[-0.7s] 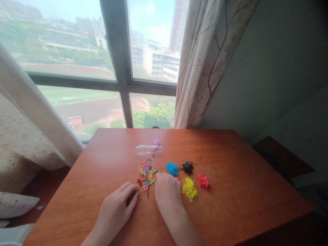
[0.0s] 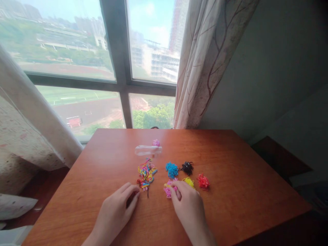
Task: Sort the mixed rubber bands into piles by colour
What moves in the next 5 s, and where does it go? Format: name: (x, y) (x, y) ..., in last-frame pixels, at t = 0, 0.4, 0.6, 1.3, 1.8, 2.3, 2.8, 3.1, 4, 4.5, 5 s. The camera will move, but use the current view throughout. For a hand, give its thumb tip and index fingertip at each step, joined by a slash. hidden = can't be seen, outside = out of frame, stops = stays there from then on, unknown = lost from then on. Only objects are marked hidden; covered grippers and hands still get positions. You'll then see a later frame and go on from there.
yellow rubber band: (168, 187) (193, 193) (192, 193) hidden hidden hidden hidden hidden hidden hidden hidden
blue rubber band: hidden hidden hidden hidden hidden (144, 183) (155, 177) (167, 166) hidden hidden hidden
left hand: (137, 194)/(139, 197) (137, 194)/(139, 197) (138, 193)/(139, 196) (139, 194)/(140, 195) (138, 193)/(141, 192) (139, 187)/(143, 185) (151, 177)/(153, 179) (163, 164)/(164, 166) (136, 187)/(137, 188) (136, 190)/(139, 191) (137, 191)/(140, 191)
right hand: (174, 187)/(171, 191) (199, 193)/(196, 196) (198, 193)/(196, 196) (164, 204)/(159, 212) (156, 205)/(151, 210) (156, 205)/(151, 209) (156, 207)/(151, 211) (156, 206)/(151, 209) (155, 205)/(150, 209) (153, 196)/(146, 195) (152, 187)/(148, 188)

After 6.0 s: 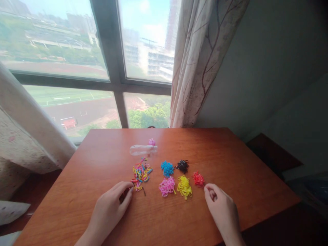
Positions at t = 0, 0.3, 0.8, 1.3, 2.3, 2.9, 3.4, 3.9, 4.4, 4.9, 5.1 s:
red rubber band: hidden hidden (134, 182) (133, 182) (140, 192) (139, 196) (140, 194) (141, 192) (147, 187) (202, 185) (201, 184)
left hand: (131, 189)/(134, 189) (131, 190)/(133, 190) (131, 190)/(133, 190) (128, 185)/(131, 183) (136, 193)/(138, 193) (134, 191)/(136, 194) (134, 192)/(136, 193) (137, 195)/(137, 196) (135, 195)/(137, 197) (136, 194)/(137, 194) (136, 193)/(137, 193)
right hand: (207, 189)/(205, 192) (206, 188)/(203, 190) (191, 193)/(189, 195) (151, 207)/(149, 213) (152, 206)/(148, 210) (145, 199)/(141, 200) (148, 196)/(144, 201) (147, 194)/(143, 198) (153, 190)/(149, 195) (207, 191)/(204, 190) (208, 188)/(205, 187)

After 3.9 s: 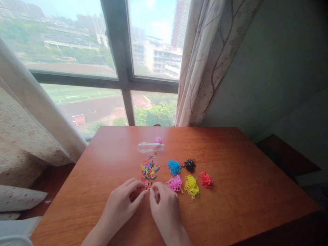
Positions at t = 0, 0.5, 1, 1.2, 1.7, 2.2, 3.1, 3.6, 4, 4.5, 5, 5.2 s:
red rubber band: (149, 188) (154, 184) (209, 185) (209, 184) hidden hidden hidden hidden hidden hidden hidden hidden
black rubber band: hidden (144, 188) (144, 187) (144, 185) (174, 175) (191, 159) hidden hidden hidden hidden hidden hidden
yellow rubber band: hidden (148, 186) (148, 186) (148, 186) (148, 186) (148, 186) (148, 186) (148, 186) (147, 186) (154, 184) (198, 191) (196, 189)
left hand: (145, 191)/(144, 192) (143, 191)/(145, 193) (143, 190)/(145, 190) (144, 189)/(145, 189) (168, 175)/(170, 177) (186, 160)/(186, 163) (174, 161)/(174, 161) (143, 184)/(144, 185) (143, 187)/(145, 186) stops
right hand: (154, 190)/(151, 194) (160, 187)/(157, 192) (216, 191)/(212, 190) (216, 188)/(212, 187) (191, 199)/(186, 200) (186, 203)/(180, 207) (184, 202)/(180, 208) (163, 198)/(161, 203) (153, 191)/(150, 192) (161, 187)/(157, 192) (203, 194)/(201, 194) (201, 191)/(198, 190)

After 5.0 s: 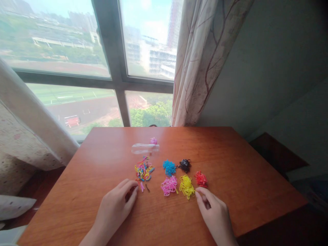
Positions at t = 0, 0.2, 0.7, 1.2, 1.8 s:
right hand: (198, 194)/(196, 194) (196, 191)/(194, 190) (180, 197)/(174, 195) (155, 206)/(150, 212) (159, 211)/(153, 218)

